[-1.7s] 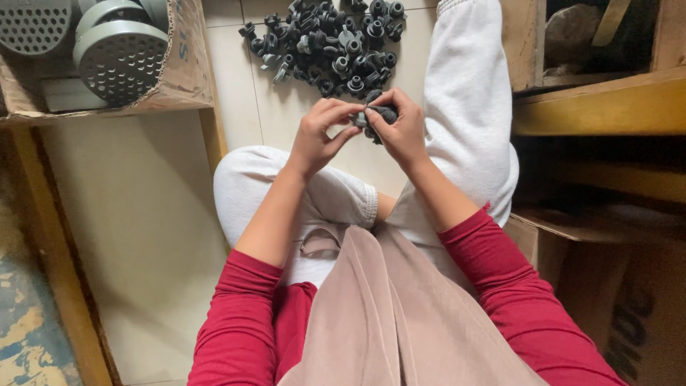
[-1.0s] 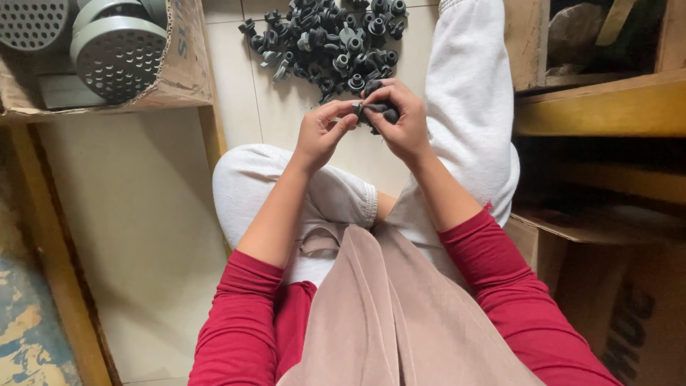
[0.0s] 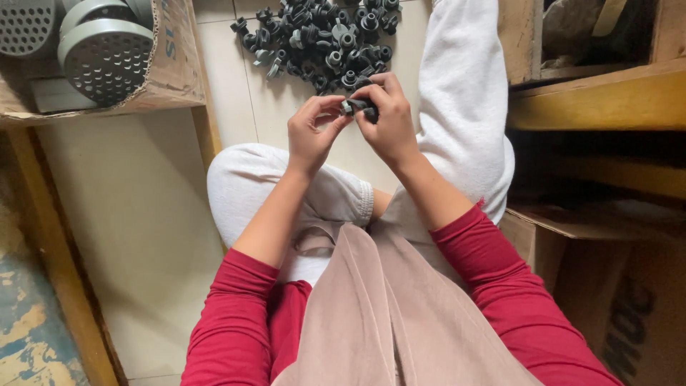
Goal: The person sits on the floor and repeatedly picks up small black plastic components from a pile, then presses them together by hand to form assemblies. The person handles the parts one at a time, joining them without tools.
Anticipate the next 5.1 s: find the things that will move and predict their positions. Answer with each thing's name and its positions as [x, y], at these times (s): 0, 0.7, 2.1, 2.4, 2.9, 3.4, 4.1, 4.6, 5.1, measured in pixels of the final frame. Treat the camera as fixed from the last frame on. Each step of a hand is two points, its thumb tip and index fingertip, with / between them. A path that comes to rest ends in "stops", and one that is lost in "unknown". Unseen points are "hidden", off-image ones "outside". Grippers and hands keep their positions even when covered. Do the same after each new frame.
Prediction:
small grey plastic knob: [347, 107] [334, 101] [349, 105] [354, 107] [340, 100] [330, 93] [340, 103] [353, 120] [353, 109]
dark crumpled cloth: [367, 108] [365, 108] [377, 106] [375, 129] [379, 106] [385, 99] [383, 104] [373, 110] [380, 103]
left hand: [351, 115]/[344, 101] [327, 107]/[327, 100] [347, 112]/[344, 91] [353, 117]/[355, 96] [338, 106]/[336, 81] [326, 101]/[328, 79] [329, 101]/[348, 87] [345, 109]/[357, 121] [345, 107]/[354, 100]
right hand: [360, 108]/[355, 98] [360, 112]/[350, 105] [362, 107]/[361, 99] [365, 109]/[365, 103] [362, 101]/[362, 92] [391, 86]/[390, 82] [379, 85]/[382, 81] [361, 94]/[365, 93] [371, 87]/[372, 83]

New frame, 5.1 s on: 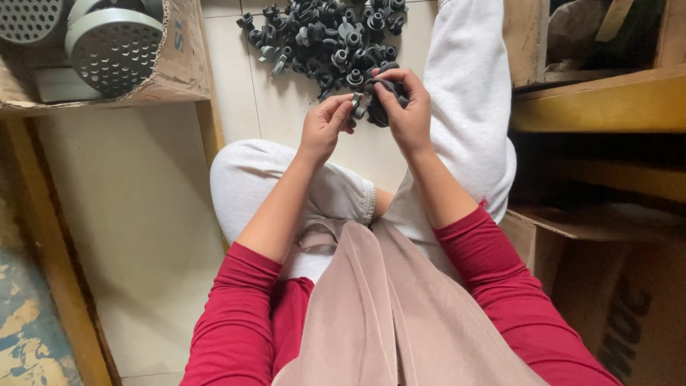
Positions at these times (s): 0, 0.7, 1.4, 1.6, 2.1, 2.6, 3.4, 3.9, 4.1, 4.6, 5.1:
small grey plastic knob: [357, 106] [342, 94] [343, 91] [346, 94] [347, 98] [353, 104] [358, 113] [349, 102] [343, 92] [341, 92] [348, 104]
dark crumpled cloth: [386, 101] [376, 109] [383, 103] [371, 114] [372, 105] [377, 98] [382, 97] [369, 108] [371, 119] [364, 112] [370, 107]
left hand: [349, 104]/[358, 97] [345, 103]/[338, 83] [333, 98]/[334, 88] [338, 103]/[336, 94] [338, 104]/[340, 93] [343, 105]/[350, 98] [354, 113]/[354, 103] [341, 103]/[345, 90] [335, 95]/[334, 80] [331, 94]/[339, 83] [342, 104]/[349, 93]
right hand: [378, 84]/[379, 80] [368, 95]/[367, 87] [372, 92]/[377, 88] [362, 105]/[362, 100] [355, 107]/[355, 101] [367, 98]/[360, 90] [364, 96]/[367, 87] [359, 99]/[354, 83] [357, 111]/[356, 99] [350, 114]/[346, 104] [358, 101]/[356, 90]

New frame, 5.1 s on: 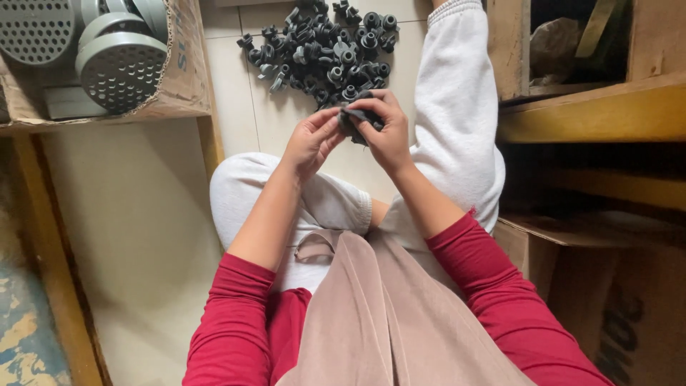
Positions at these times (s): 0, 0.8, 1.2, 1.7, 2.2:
dark crumpled cloth: [364, 121] [358, 135] [359, 131] [368, 125] [368, 124]
left hand: [338, 118]/[345, 108] [331, 110]/[333, 101] [330, 108]/[329, 101] [349, 122]/[343, 110] [347, 125]/[336, 117]
right hand: [353, 115]/[351, 105] [346, 128]/[346, 113] [351, 111]/[353, 105] [363, 106]/[366, 98] [371, 101]/[371, 99]

